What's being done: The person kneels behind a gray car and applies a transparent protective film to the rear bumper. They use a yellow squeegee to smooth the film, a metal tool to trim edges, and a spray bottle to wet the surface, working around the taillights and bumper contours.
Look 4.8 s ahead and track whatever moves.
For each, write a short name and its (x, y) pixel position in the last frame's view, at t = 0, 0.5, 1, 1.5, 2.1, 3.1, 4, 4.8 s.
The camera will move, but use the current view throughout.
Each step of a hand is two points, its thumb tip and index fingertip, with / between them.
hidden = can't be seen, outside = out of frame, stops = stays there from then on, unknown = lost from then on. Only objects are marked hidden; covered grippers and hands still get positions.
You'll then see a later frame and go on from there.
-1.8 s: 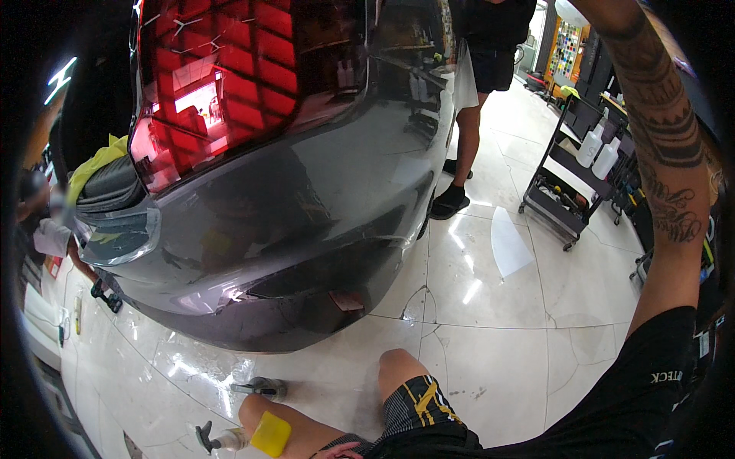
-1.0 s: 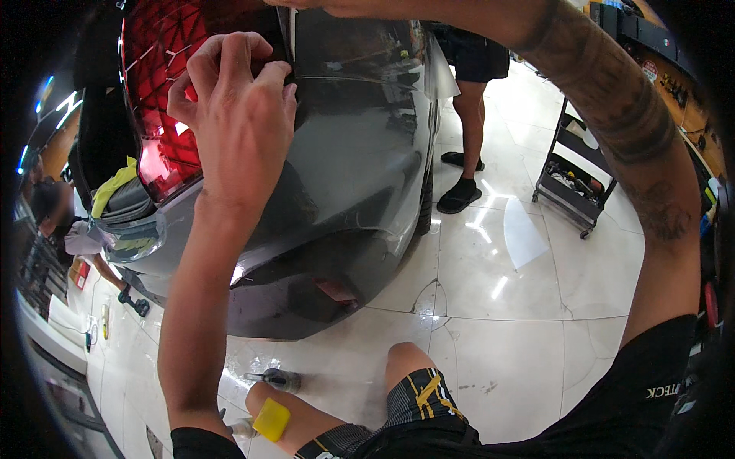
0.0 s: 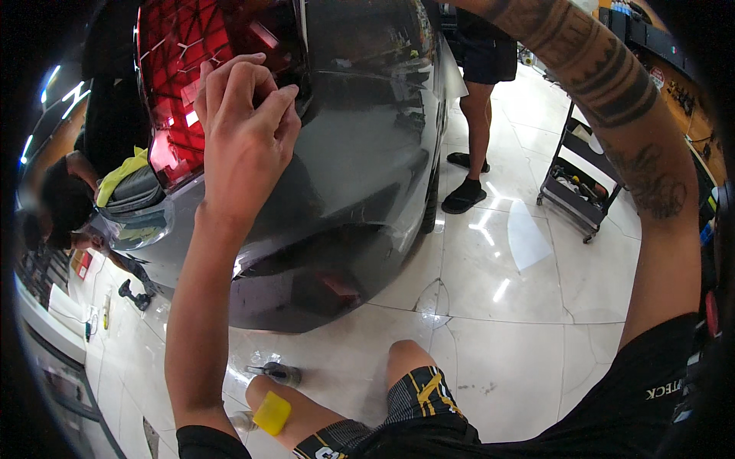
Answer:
slim metal utility knife: hidden hidden hidden hidden (413, 24) (332, 42) (343, 53) (354, 47)
left hand: (283, 110)/(290, 91) (290, 107)/(295, 89) (285, 103)/(289, 80) (297, 83)/(300, 65) (289, 72)/(288, 62) (262, 103)/(275, 97) (87, 164)/(104, 142) (101, 111)/(107, 113)
right hand: outside outside outside outside (425, 43)/(420, 91) (310, 84)/(326, 86) (320, 85)/(351, 91) (330, 77)/(350, 89)

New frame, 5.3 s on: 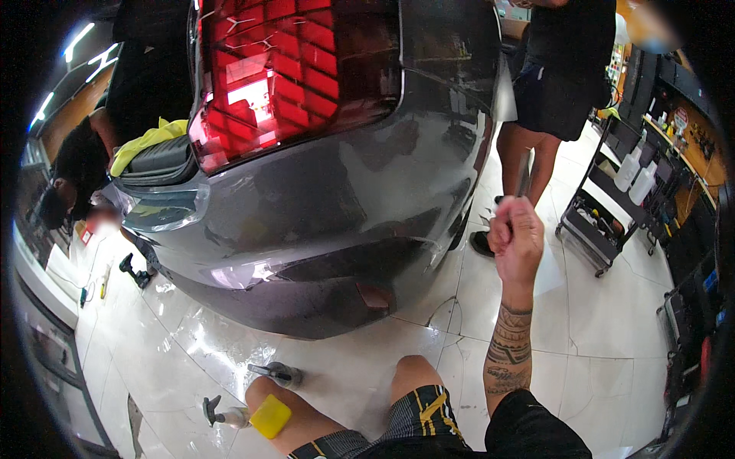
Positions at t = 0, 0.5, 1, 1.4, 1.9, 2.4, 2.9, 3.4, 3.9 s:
yellow squeegee: (270, 417) (270, 417) (267, 418) (375, 367) (535, 26) (460, 125) (367, 215) (422, 145) (544, 100)
slim metal utility knife: (524, 181) (402, 191) hidden hidden hidden hidden hidden hidden hidden
left hand: (265, 455)/(263, 453) (244, 456)/(233, 450) (281, 424)/(262, 398) (364, 371)/(346, 337) (342, 391)/(329, 357) (329, 399)/(318, 371) (308, 392)/(300, 377) (287, 413)/(280, 400) (276, 416)/(276, 405)
right hand: (521, 201)/(499, 211) (409, 241)/(399, 223) outside (367, 394)/(371, 337) (514, 24)/(525, 19) (460, 133)/(460, 115) (372, 233)/(382, 208) (425, 173)/(429, 166) (521, 118)/(513, 106)

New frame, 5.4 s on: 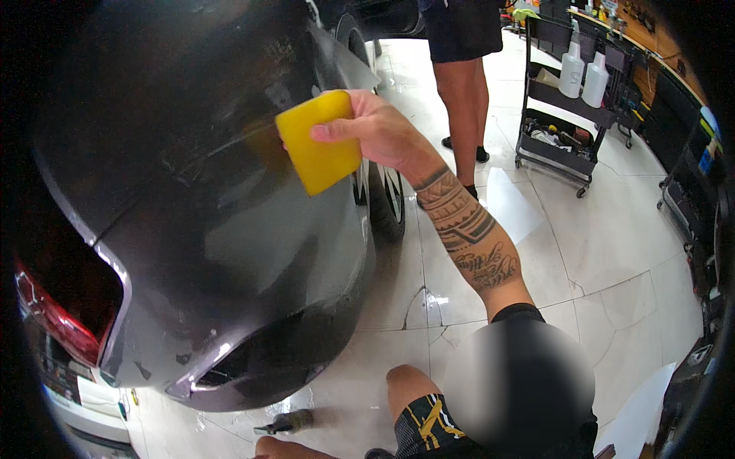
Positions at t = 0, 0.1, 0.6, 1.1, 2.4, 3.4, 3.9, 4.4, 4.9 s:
yellow squeegee: (320, 141) (332, 117) (338, 42) (375, 82) (281, 205) (307, 148) (349, 39) (381, 38) (342, 68)
right hand: (317, 131)/(303, 123) (320, 107)/(309, 89) (330, 26)/(318, 23) (375, 63)/(358, 66) (282, 220)/(274, 198) (325, 126)/(318, 110) (332, 51)/(337, 41) (365, 45)/(366, 33) (347, 75)/(333, 56)

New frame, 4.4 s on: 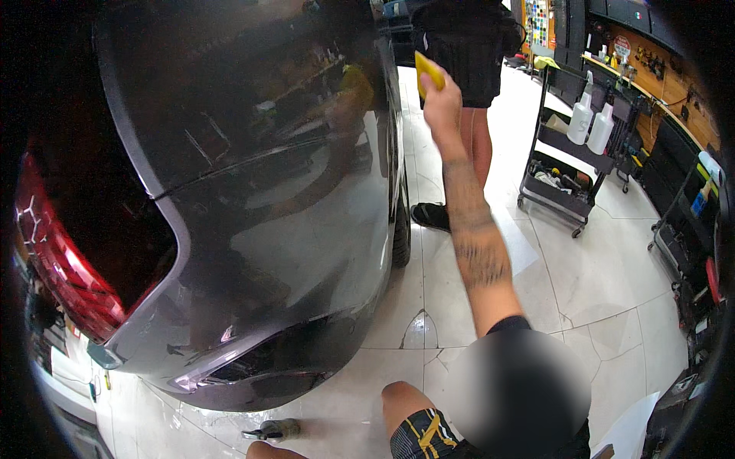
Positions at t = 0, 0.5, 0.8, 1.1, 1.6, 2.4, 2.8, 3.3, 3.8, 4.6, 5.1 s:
yellow squeegee: (428, 73) (403, 96) (390, 277) (403, 207) (399, 275) (362, 378) (384, 235) (381, 274) (371, 321) (413, 278) (358, 411)
left hand: outside outside outside outside outside outside outside outside outside outside (280, 458)/(275, 446)
right hand: (414, 77)/(416, 66) (405, 103)/(398, 83) (394, 283)/(380, 276) (410, 220)/(395, 203) (402, 285)/(385, 275) (377, 359)/(370, 341) (392, 256)/(376, 236) (383, 288)/(370, 270) (378, 329)/(368, 314) (408, 289)/(409, 274) (358, 414)/(352, 400)

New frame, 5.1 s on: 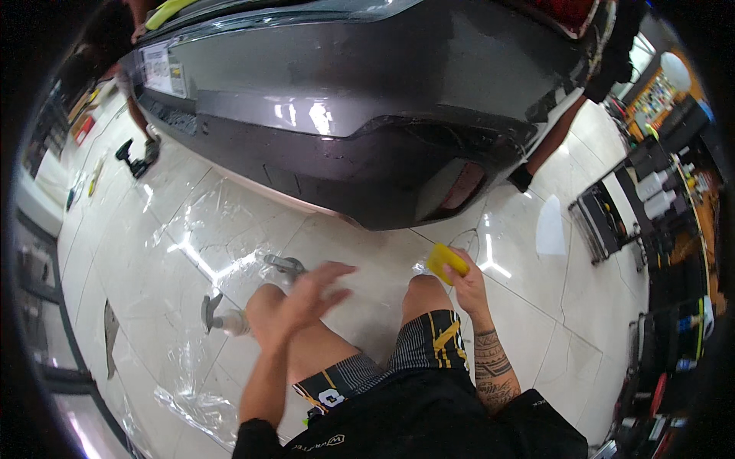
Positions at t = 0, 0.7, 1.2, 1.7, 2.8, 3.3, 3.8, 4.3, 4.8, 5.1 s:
yellow squeegee: (447, 264) (371, 153) (267, 96) (303, 136) (483, 325) (508, 352) (514, 334) (359, 264) (380, 231) (364, 226)
slim metal utility knife: hidden hidden hidden hidden (446, 299) (505, 302) (501, 276) (499, 200) (521, 118) (455, 106)
left hand: (336, 290)/(343, 270) (350, 267)/(352, 240) (321, 102)/(334, 74) (337, 155)/(349, 139) (462, 287)/(462, 277) (493, 299)/(496, 311) (527, 276)/(507, 288) (340, 206)/(339, 198) (372, 179)/(347, 127) (353, 179)/(331, 138)
right hand: (446, 266)/(445, 250) (395, 163)/(377, 129) (385, 208)/(354, 190) (483, 129)/(473, 116) (480, 292)/(475, 279) (549, 300)/(524, 297) (526, 283)/(506, 266) (521, 223)/(504, 205) (537, 138)/(522, 125) (484, 136)/(461, 108)

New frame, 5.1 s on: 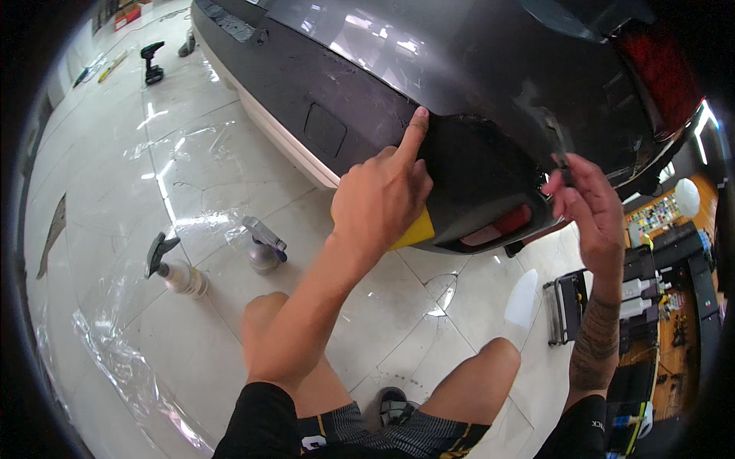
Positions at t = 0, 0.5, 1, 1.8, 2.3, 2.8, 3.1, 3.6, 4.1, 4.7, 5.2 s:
yellow squeegee: (407, 227) (412, 226) (426, 233) (424, 226) (422, 222) (410, 222) (412, 221) (400, 222) stops
slim metal utility knife: (557, 149) (526, 140) (535, 113) (501, 102) (476, 125) (456, 126) (457, 127) (449, 138) (450, 137) (449, 138) (454, 140)
left hand: (417, 170)/(418, 114) (418, 166)/(423, 115) (423, 174)/(450, 118) (425, 165)/(429, 111) (417, 156)/(419, 109) (412, 154)/(417, 113) (419, 157)/(417, 114) (406, 152)/(416, 112) stops
right hand: (570, 189)/(561, 154) (546, 165)/(541, 158) (558, 142)/(549, 121) (524, 123)/(517, 111) (491, 150)/(490, 137) (474, 149)/(471, 137) (476, 150)/(472, 138) (460, 161)/(461, 153) (461, 160)/(462, 151) (460, 161)/(462, 154) (467, 166)/(469, 159)

